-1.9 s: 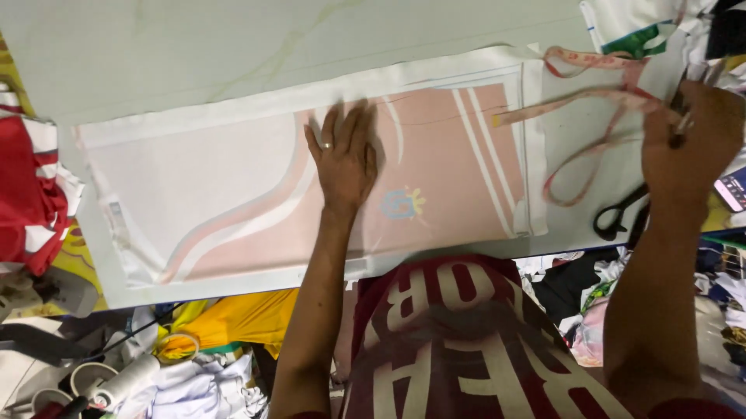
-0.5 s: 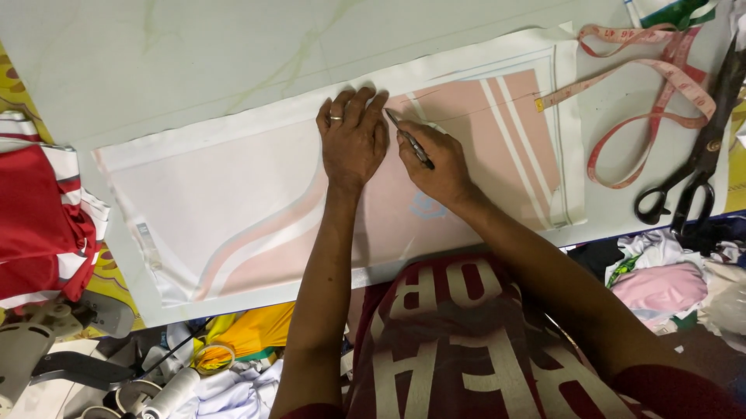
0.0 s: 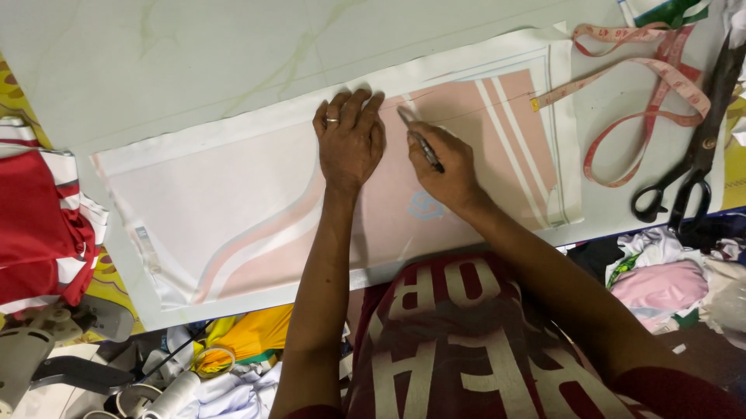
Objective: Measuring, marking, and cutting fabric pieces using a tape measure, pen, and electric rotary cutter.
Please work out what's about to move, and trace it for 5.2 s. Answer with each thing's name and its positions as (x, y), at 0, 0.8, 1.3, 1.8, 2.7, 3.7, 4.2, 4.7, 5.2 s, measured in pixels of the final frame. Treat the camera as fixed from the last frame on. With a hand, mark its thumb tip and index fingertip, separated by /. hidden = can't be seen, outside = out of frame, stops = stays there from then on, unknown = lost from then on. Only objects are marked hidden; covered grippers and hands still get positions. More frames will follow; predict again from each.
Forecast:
pink tape measure: (648, 98) (648, 98) (648, 98) (648, 98) (648, 98) (680, 80) (638, 147) (599, 157) (594, 158)
black and clear pen: (422, 141) (417, 146) (427, 156) (447, 163) (485, 153) (607, 95) (493, 208) (473, 208) (484, 200)
left hand: (372, 118)/(381, 96) (372, 119)/(381, 97) (373, 118)/(382, 97) (373, 118)/(382, 97) (374, 116)/(382, 96) (411, 151)/(416, 123) (435, 173)/(416, 183) (423, 155)/(407, 143) (412, 150)/(408, 133)
right hand: (410, 141)/(406, 126) (407, 146)/(404, 130) (416, 155)/(414, 143) (436, 162)/(435, 147) (475, 147)/(474, 137) (613, 103)/(610, 78) (485, 209)/(493, 208) (475, 208)/(476, 209) (485, 203)/(483, 201)

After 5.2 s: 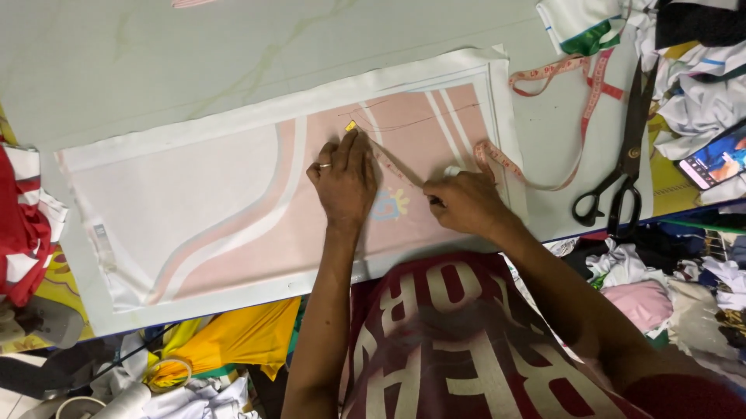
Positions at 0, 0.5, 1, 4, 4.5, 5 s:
pink tape measure: (525, 157) (540, 80) (540, 74) (577, 88) stops
black and clear pen: (436, 201) (497, 116) (496, 106) hidden hidden hidden
right hand: (437, 204)/(435, 202) (490, 122)/(490, 117) (486, 114)/(486, 107) unknown

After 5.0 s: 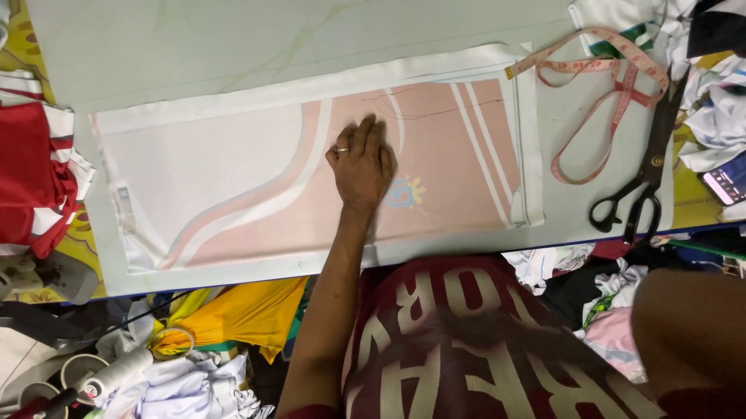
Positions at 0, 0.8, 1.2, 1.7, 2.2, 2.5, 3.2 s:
black and clear pen: hidden (393, 129) (390, 126) (392, 132) (400, 143) (403, 146) (421, 150)
left hand: (381, 146)/(381, 125) (362, 123)/(364, 102) stops
right hand: (692, 122)/(682, 114) (382, 126)/(380, 115) (381, 125)/(379, 113) (383, 129)/(379, 120) (391, 140)/(386, 131) (394, 143)/(390, 134) (412, 147)/(410, 136)

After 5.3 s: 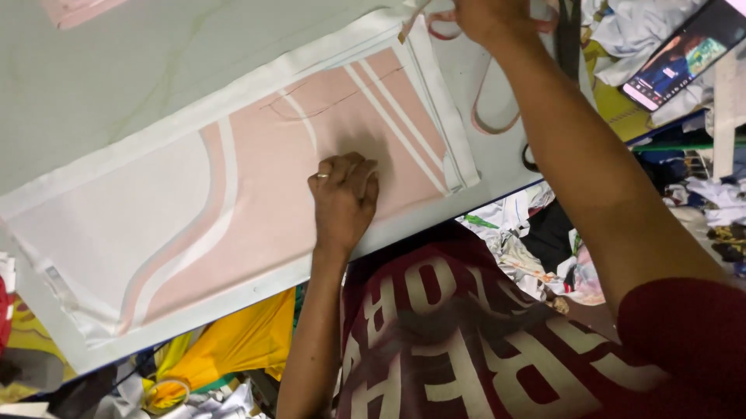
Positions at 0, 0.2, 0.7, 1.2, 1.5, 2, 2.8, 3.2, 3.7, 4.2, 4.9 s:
pink tape measure: (478, 58) (471, 40) (450, 101) (454, 111) (461, 121) (468, 123) (468, 122) (498, 82) (504, 83) stops
black and clear pen: hidden (456, 82) (457, 153) (483, 146) (524, 149) (465, 210) (453, 214) (545, 145) (439, 234) (471, 212) (453, 207)
left hand: (373, 179)/(376, 165) (345, 188)/(348, 174) (407, 190)/(397, 167) (411, 191)/(396, 169) (410, 190)/(395, 169) (414, 190)/(396, 168) (412, 188)/(396, 167) (409, 220)/(395, 215) (400, 213)/(397, 210) (403, 218)/(402, 216) (402, 221)/(406, 213)
right hand: (465, 6)/(470, 8) (433, 91)/(432, 87) (455, 164)/(448, 151) (472, 158)/(464, 144) (528, 125)/(494, 140) (435, 209)/(433, 202) (430, 213)/(424, 210) (531, 117)/(530, 95) (434, 228)/(425, 221) (456, 205)/(439, 210) (431, 214)/(428, 209)

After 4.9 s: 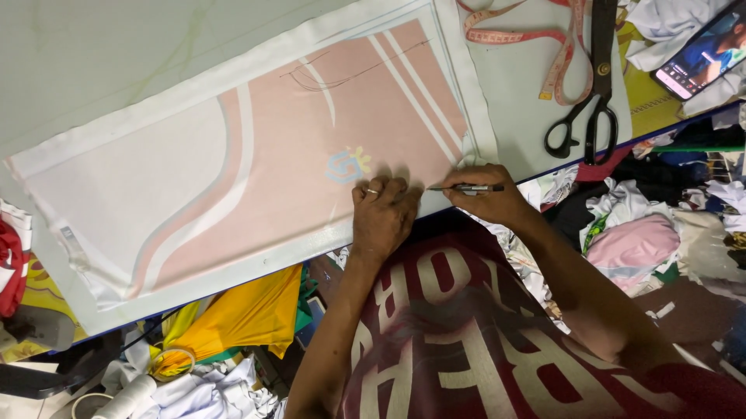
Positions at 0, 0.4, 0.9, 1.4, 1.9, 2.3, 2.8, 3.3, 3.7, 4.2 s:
black and clear pen: (469, 187) (468, 185) (465, 183) (468, 176) (472, 174) (480, 170) (490, 165) (535, 149) (536, 63) hidden
left hand: (414, 201)/(419, 193) (413, 200)/(418, 195) (413, 199)/(414, 198) (413, 200)/(418, 194) (413, 201)/(417, 196) (414, 199)/(417, 196) (413, 200)/(417, 195) (414, 200)/(418, 193) (376, 209)/(376, 200) (257, 250)/(250, 243)
right hand: (446, 193)/(442, 188) (445, 187)/(443, 182) (442, 184)/(439, 179) (445, 174)/(440, 165) (452, 172)/(450, 160) (460, 165)/(459, 156) (473, 156)/(471, 148) (521, 133)/(522, 123) (528, 99)/(515, 70) (497, 26)/(507, 16)

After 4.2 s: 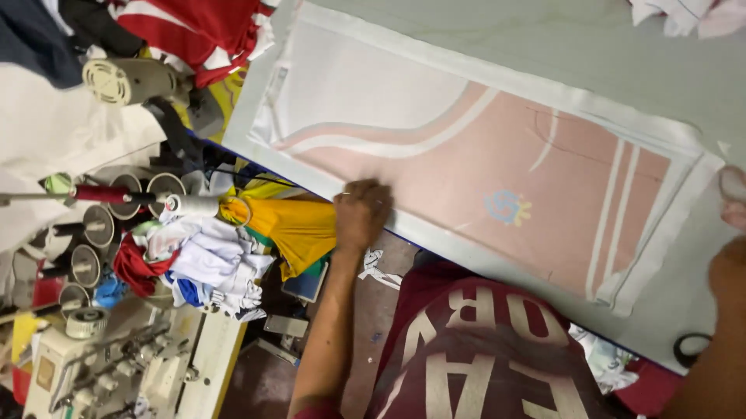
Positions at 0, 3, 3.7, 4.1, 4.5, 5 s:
electric rotary fabric cutter: (131, 81) hidden outside outside outside outside
right hand: (716, 217)/(734, 217) outside outside outside outside outside

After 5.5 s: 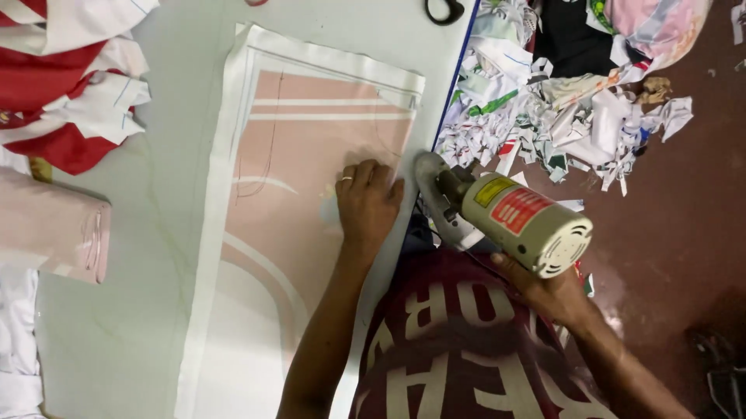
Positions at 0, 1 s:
electric rotary fabric cutter: (513, 218) (491, 174)
left hand: (399, 178)/(387, 175) (346, 198)/(343, 198)
right hand: (484, 255)/(500, 235) (490, 203)/(496, 180)

